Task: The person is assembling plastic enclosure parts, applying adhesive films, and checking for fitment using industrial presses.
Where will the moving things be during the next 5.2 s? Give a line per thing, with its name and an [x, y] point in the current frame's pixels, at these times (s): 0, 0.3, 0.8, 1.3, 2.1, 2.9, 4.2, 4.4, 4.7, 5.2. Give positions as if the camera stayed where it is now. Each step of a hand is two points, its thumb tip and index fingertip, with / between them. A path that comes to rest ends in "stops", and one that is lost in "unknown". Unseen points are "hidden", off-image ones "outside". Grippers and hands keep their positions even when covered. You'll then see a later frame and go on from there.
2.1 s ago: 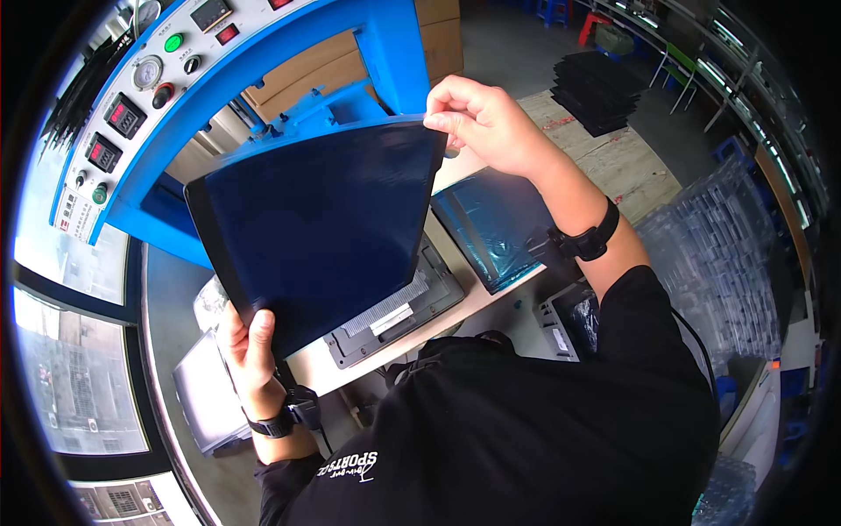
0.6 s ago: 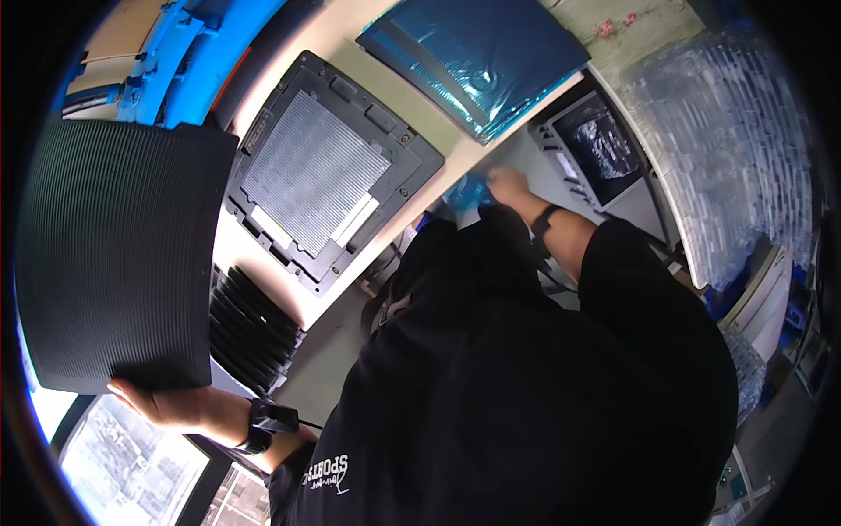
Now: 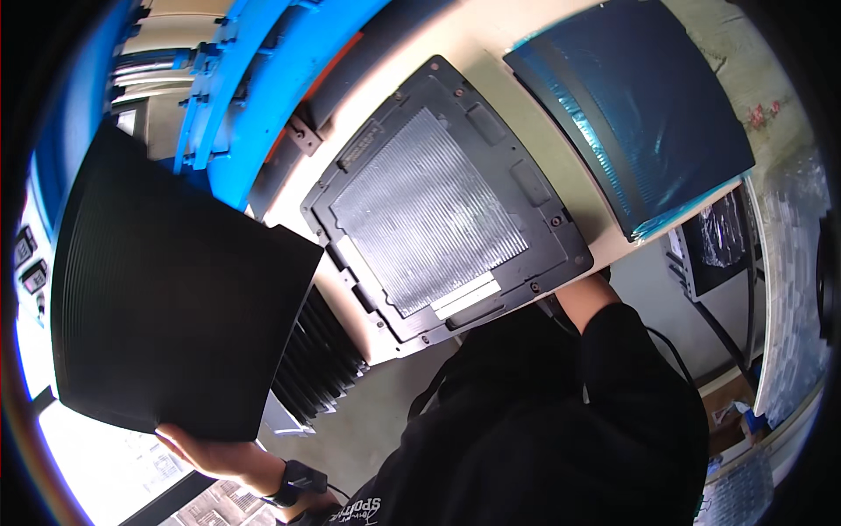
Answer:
black ribbed plastic panel: [171, 300] [320, 165] [420, 215] [422, 218] [434, 220] [388, 144] [288, 93] [279, 108] [292, 102] [298, 103]
black plastic panel with grey insert: hidden hidden [269, 85] [269, 85] [269, 85] hidden [376, 227] stops
left hand: [162, 428]/[152, 403] [277, 309]/[270, 271] [447, 314]/[449, 269] [460, 308]/[436, 260] [428, 234]/[379, 183] [268, 104]/[268, 106] [351, 290]/[349, 314] [347, 320]/[348, 337] [346, 329]/[348, 343] [348, 342]/[350, 357]
right hand: [521, 225]/[521, 202] [557, 281]/[555, 258] [524, 281]/[460, 240] [513, 270]/[466, 230] unknown

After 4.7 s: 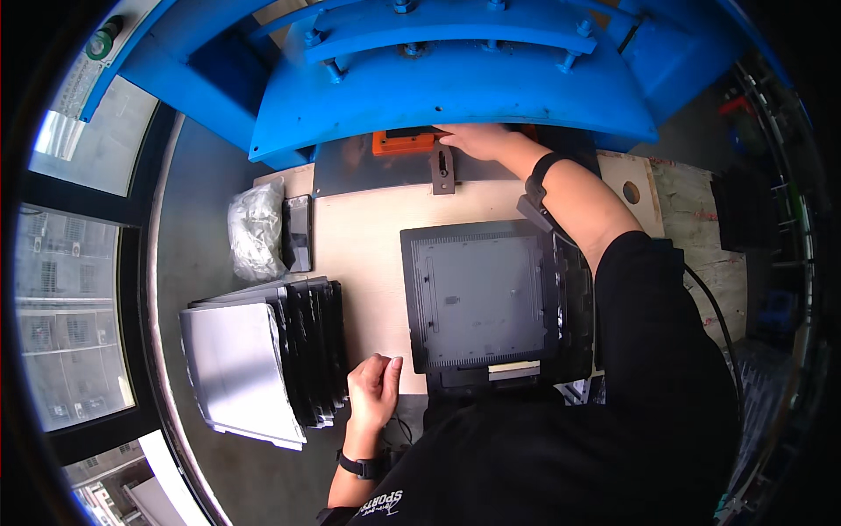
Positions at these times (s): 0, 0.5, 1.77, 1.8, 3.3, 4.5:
black ribbed plastic panel: [434, 130] [436, 134] [514, 150] [514, 150] hidden hidden
black plastic panel with grey insert: [480, 296] [480, 296] [480, 296] [480, 296] [613, 351] [611, 391]
left hand: [396, 358]/[387, 371] [386, 369]/[378, 383] [397, 337]/[390, 344] [397, 339]/[390, 344] [483, 374]/[518, 359] [538, 440]/[498, 506]
right hand: [437, 138]/[434, 124] [407, 160]/[415, 131] [605, 152]/[614, 89] [668, 102]/[694, 49] [669, 352]/[695, 330] [660, 379]/[677, 373]

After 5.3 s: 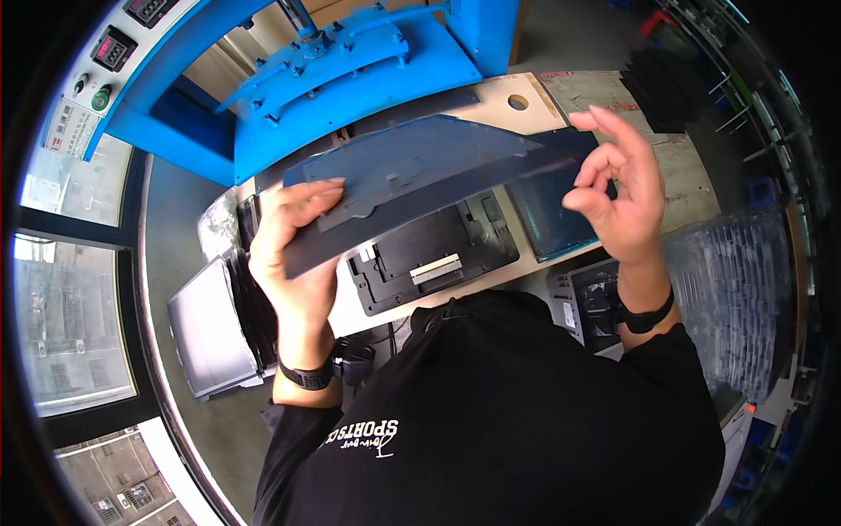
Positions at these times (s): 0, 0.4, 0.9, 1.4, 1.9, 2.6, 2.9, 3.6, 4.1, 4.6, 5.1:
black plastic panel with grey insert: [420, 171] [412, 163] [408, 172] [414, 176] [423, 184] [444, 167] [490, 119] [659, 104] [593, 108] [607, 109] [610, 117]
left hand: [350, 222]/[338, 196] [330, 196]/[251, 158] [322, 206]/[302, 188] [319, 203]/[242, 165] [327, 205]/[316, 175] [334, 193]/[334, 172] [354, 129]/[372, 112] [513, 167]/[512, 167] [448, 278]/[440, 276] [479, 256]/[467, 250] [519, 165]/[519, 170]
right hand: [552, 198]/[579, 117] [537, 175]/[512, 141] [550, 167]/[565, 112] [536, 173]/[527, 147] [547, 170]/[541, 147] [532, 162]/[531, 134] [590, 218]/[605, 199] [675, 154]/[677, 138] [580, 140]/[577, 141] [597, 140]/[596, 137] [616, 297]/[615, 298]

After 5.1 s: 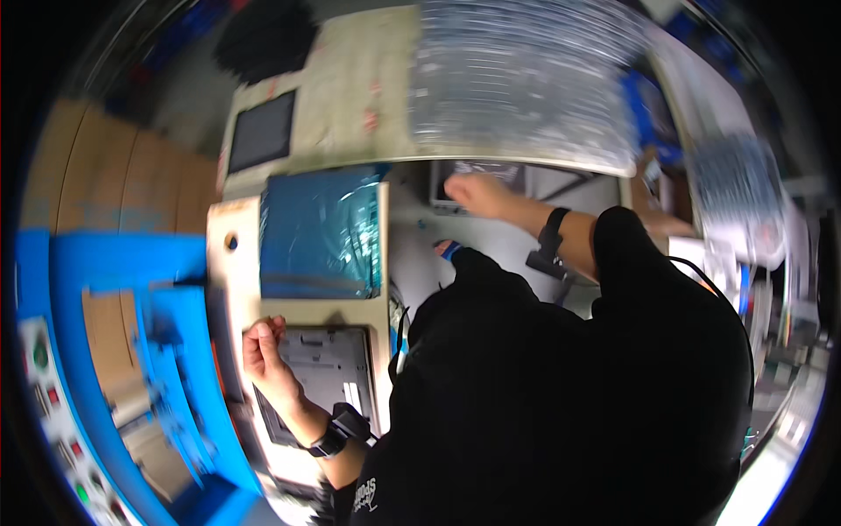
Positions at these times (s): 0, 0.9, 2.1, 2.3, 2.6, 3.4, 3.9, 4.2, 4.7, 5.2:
blue adhesive sheet with tabs: hidden [632, 426] [665, 440] [668, 443] [681, 485] [731, 402] [742, 364] [733, 335] [718, 340] [698, 347]
clear backing liner: hidden hidden hidden hidden hidden hidden hidden [722, 330] [701, 310] [684, 256]
left hand: [263, 329]/[270, 321] [622, 281]/[617, 277] [654, 407]/[654, 407] [635, 412]/[639, 417] [638, 423]/[642, 421] [723, 382]/[717, 383] [720, 366]/[717, 367] [705, 359]/[703, 356] [714, 285]/[708, 288] [698, 249]/[694, 250]
right hand: [451, 195]/[454, 194] [617, 417]/[633, 418] [645, 450]/[644, 451] [648, 454]/[649, 454] [663, 498]/[666, 497] [709, 402]/[720, 391] [716, 387]/[725, 375] [718, 366]/[714, 362] [720, 351]/[717, 349] [689, 376]/[685, 372]

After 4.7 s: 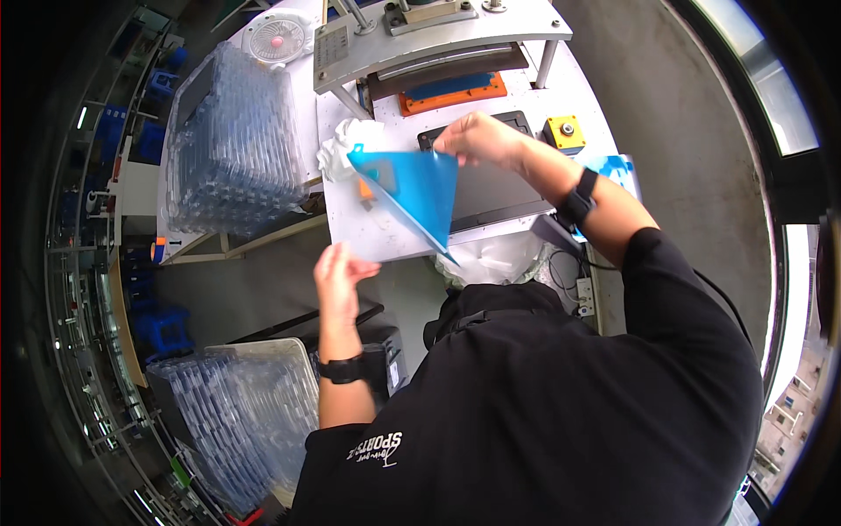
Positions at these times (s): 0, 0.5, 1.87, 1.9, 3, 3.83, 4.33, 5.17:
blue adhesive sheet with tabs: [418, 191] [454, 153] [485, 172] stops
clear backing liner: [388, 243] [336, 309] [468, 264] [469, 261] hidden hidden hidden hidden
flat dark grey plate: [192, 95] [192, 95] [192, 95] [192, 95] [192, 95] [183, 99] [183, 100] [474, 175]
left hand: [343, 242]/[353, 249] [319, 279]/[323, 287] [442, 269]/[440, 267] [445, 272]/[443, 273] [365, 295]/[364, 299] [184, 125]/[182, 120] [181, 111]/[183, 112] [409, 194]/[420, 192]
right hand: [439, 148]/[438, 152] [503, 137]/[500, 142] [546, 189]/[551, 187] [551, 189]/[554, 186] [542, 190]/[538, 188] [559, 268]/[565, 263] [576, 295]/[582, 296] [521, 190]/[524, 165]

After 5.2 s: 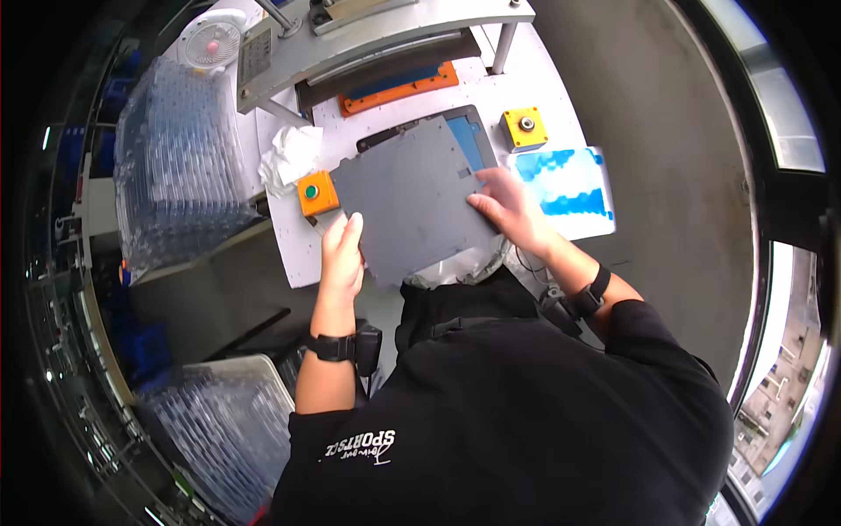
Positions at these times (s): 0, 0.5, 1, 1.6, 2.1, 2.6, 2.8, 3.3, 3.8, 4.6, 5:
blue adhesive sheet with tabs: [463, 138] [463, 138] [463, 138] [463, 138] hidden hidden hidden hidden [459, 149] [650, 140] [463, 74]
flat dark grey plate: [414, 200] [441, 189] [444, 207] [431, 187] [428, 175] [426, 171] [421, 168] [426, 178] [451, 155] [647, 158] [456, 97]
plate covered with blue film: [394, 82] [394, 82] [394, 82] [394, 82] [394, 82] [394, 82] [394, 82] [394, 82] [394, 82] [369, 156] [356, 206]
left hand: [348, 217]/[361, 213] [395, 228]/[385, 219] [372, 213]/[361, 182] [384, 222]/[378, 222] [391, 212]/[384, 214] [422, 212]/[405, 178] [428, 215]/[409, 174] [380, 177]/[375, 182] [383, 162]/[385, 158] [383, 87]/[386, 90] [327, 236]/[326, 215]
right hand: [472, 204]/[475, 173] [487, 182]/[487, 183] [490, 141]/[486, 137] [486, 197]/[489, 190] [481, 185]/[485, 179] [425, 199]/[417, 164] [418, 197]/[411, 162] [434, 190]/[427, 155] [476, 121]/[478, 110] [690, 185]/[687, 170] [472, 122]/[445, 104]

